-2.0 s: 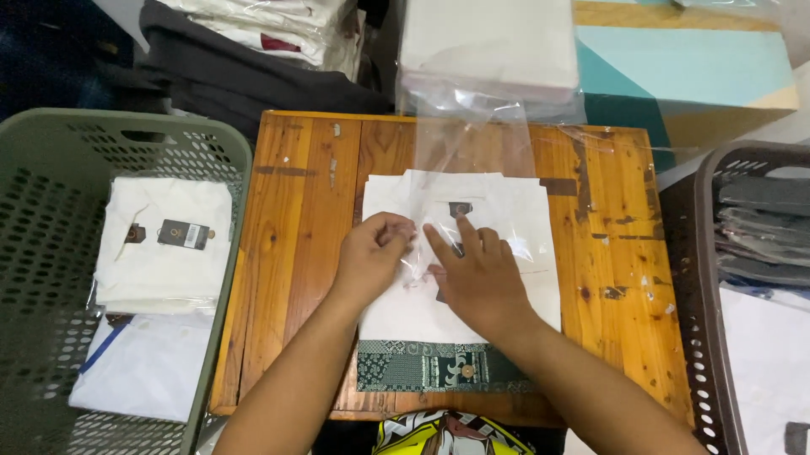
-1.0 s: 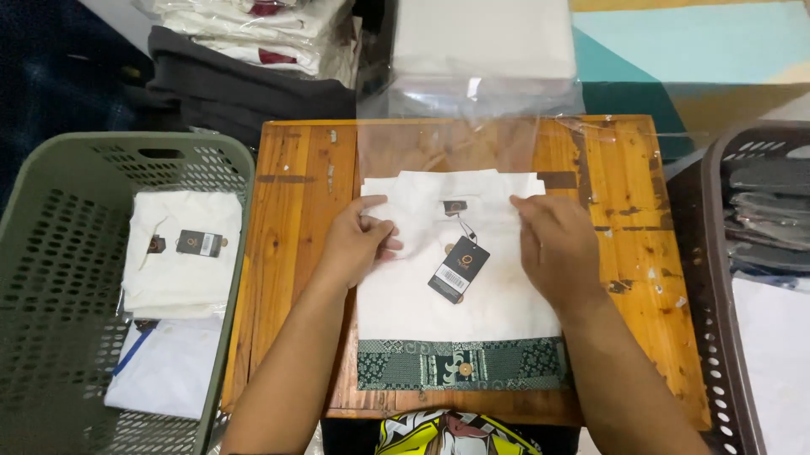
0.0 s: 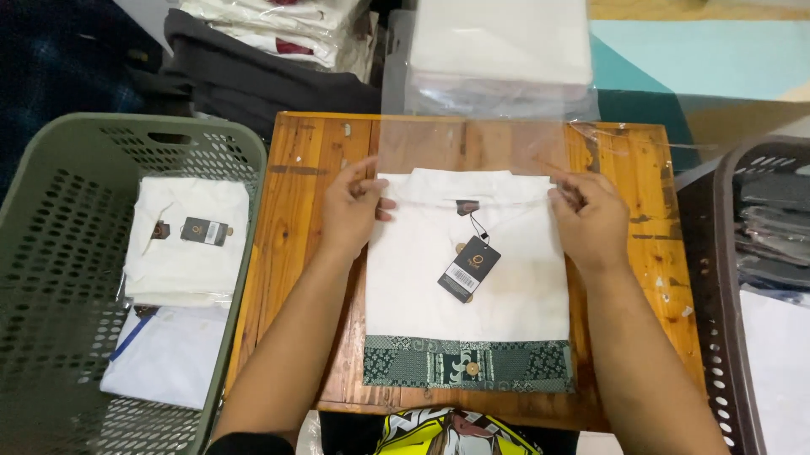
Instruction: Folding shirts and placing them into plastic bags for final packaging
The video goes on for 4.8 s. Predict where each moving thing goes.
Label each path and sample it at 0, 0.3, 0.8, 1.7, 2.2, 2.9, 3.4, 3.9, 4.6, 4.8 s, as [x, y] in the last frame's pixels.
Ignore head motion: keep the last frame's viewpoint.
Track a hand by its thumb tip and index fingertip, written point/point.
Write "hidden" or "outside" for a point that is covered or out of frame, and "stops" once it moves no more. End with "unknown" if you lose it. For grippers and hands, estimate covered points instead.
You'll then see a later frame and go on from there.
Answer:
white folded shirt with green patterned band: [467, 279] [467, 279] [467, 279] [462, 278] [454, 279] [511, 286] [535, 295] [526, 295] [487, 291] [486, 290]
clear plastic bag: [471, 114] [476, 107] [483, 121] [497, 123] [504, 126] [505, 137] [512, 141] [519, 138] [519, 139] [514, 133]
left hand: [377, 185]/[369, 162] [403, 191]/[387, 159] [390, 187]/[380, 157] [391, 197]/[382, 158] [395, 207]/[388, 169] [435, 219]/[409, 182] [407, 196]/[395, 187] [430, 213]/[425, 210] [407, 183]/[391, 158] [418, 185]/[381, 149]
right hand: [551, 196]/[556, 179] [548, 173]/[553, 154] [538, 185]/[558, 158] [522, 214]/[556, 199] [508, 207]/[495, 201] [429, 256]/[451, 226] [488, 233]/[505, 236] [501, 223]/[519, 221] [463, 216]/[476, 219] [462, 213]/[480, 215]

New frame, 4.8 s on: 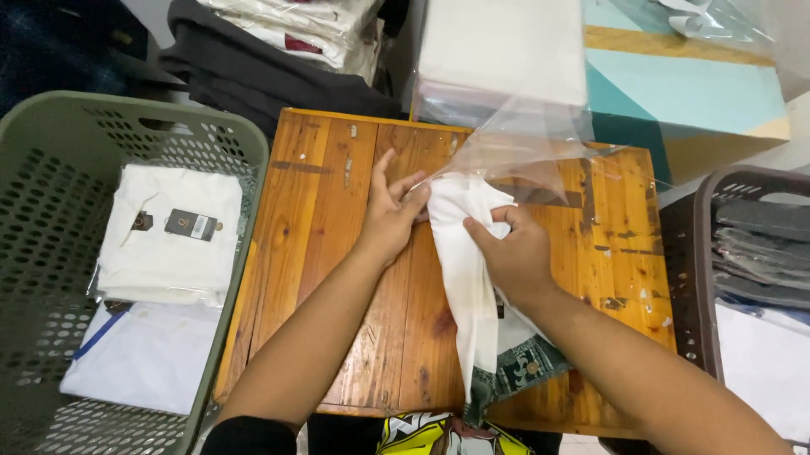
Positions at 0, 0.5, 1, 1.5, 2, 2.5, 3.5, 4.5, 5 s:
white folded shirt with green patterned band: [487, 296] [488, 287] [484, 285] [476, 292] [482, 291] [479, 296] [479, 307] [489, 314] [495, 311]
clear plastic bag: [521, 145] [507, 140] [508, 130] [496, 129] [497, 128] [511, 137] [500, 145] [467, 154] [469, 154]
left hand: [427, 189]/[389, 152] [425, 187]/[410, 160] [438, 188]/[422, 167] [445, 205]/[416, 162] [440, 192]/[419, 163] [441, 197]/[427, 158] [431, 131]/[429, 129] [468, 223]/[485, 200] [475, 224]/[489, 200]
right hand: [467, 220]/[484, 222] [472, 205]/[491, 207] [477, 213]/[493, 214] [460, 219]/[483, 196] [466, 221]/[531, 153] [468, 226]/[505, 199] [476, 246]/[509, 220] [476, 241]/[540, 197] [519, 243]/[552, 208]

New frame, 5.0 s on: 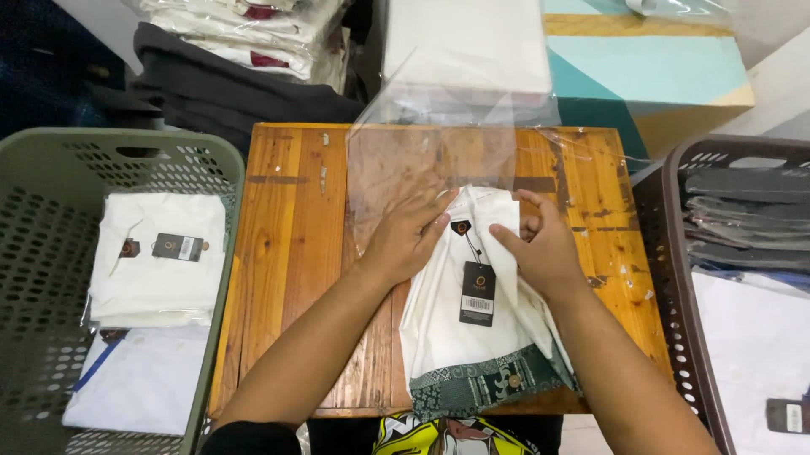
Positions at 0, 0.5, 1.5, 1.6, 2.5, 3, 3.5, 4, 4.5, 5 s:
white folded shirt with green patterned band: [478, 301] [479, 300] [486, 294] [487, 296] [467, 282] [467, 283] [467, 285] [466, 283] [467, 299] [468, 310]
clear plastic bag: [437, 149] [439, 150] [452, 147] [447, 140] [466, 141] [466, 140] [478, 143] [483, 145] [487, 162] [492, 188]
left hand: [448, 217]/[460, 192] [458, 222]/[473, 198] [416, 240]/[392, 194] [408, 237]/[383, 196] [390, 209]/[383, 201] [386, 218]/[380, 216] [396, 191]/[381, 188] [384, 189]/[398, 187] [395, 202]/[399, 203] [397, 250]/[395, 271]
right hand: [495, 232]/[525, 195] [500, 218]/[524, 214] [530, 236]/[546, 228] [533, 240]/[544, 227] [532, 244]/[539, 241] [539, 235]/[545, 239] [563, 216]/[573, 213] [520, 192]/[534, 189] [520, 233]/[531, 210] [537, 270]/[544, 248]

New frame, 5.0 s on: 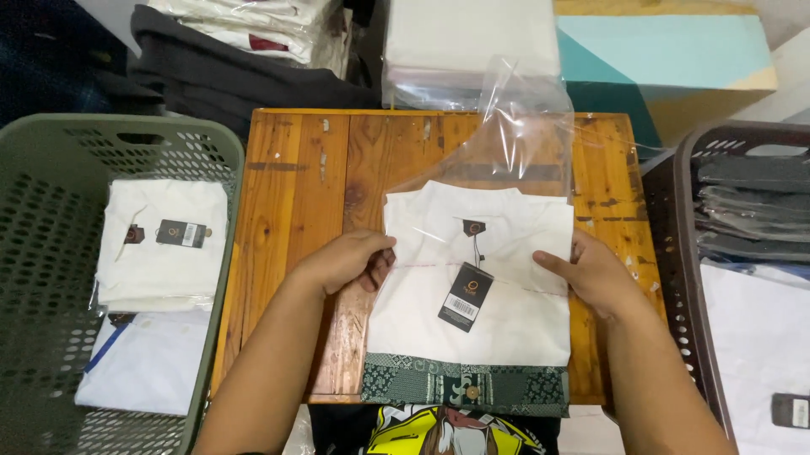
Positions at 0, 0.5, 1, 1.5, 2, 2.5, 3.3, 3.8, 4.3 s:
white folded shirt with green patterned band: [471, 298] [472, 297] [471, 299] [469, 299] [468, 298] [471, 293] [470, 302] [468, 285] [465, 211]
clear plastic bag: [496, 174] [497, 177] [480, 168] [480, 174] [481, 175] [482, 183] [476, 210] [476, 204] [473, 129]
left hand: [398, 237]/[397, 259] [426, 191]/[403, 164] [388, 163]/[380, 183] [405, 209]/[380, 182] [411, 219]/[384, 211] [416, 218]/[415, 215] [415, 284]/[406, 257] [411, 263]/[409, 240] [409, 198]/[400, 173]
right hand: [541, 259]/[549, 237] [542, 234]/[548, 223] [550, 226]/[565, 213] [571, 299]/[571, 287] [570, 309]/[572, 307] [547, 221]/[566, 211] [543, 272]/[552, 246] [537, 268]/[557, 238] [531, 195]/[545, 166]

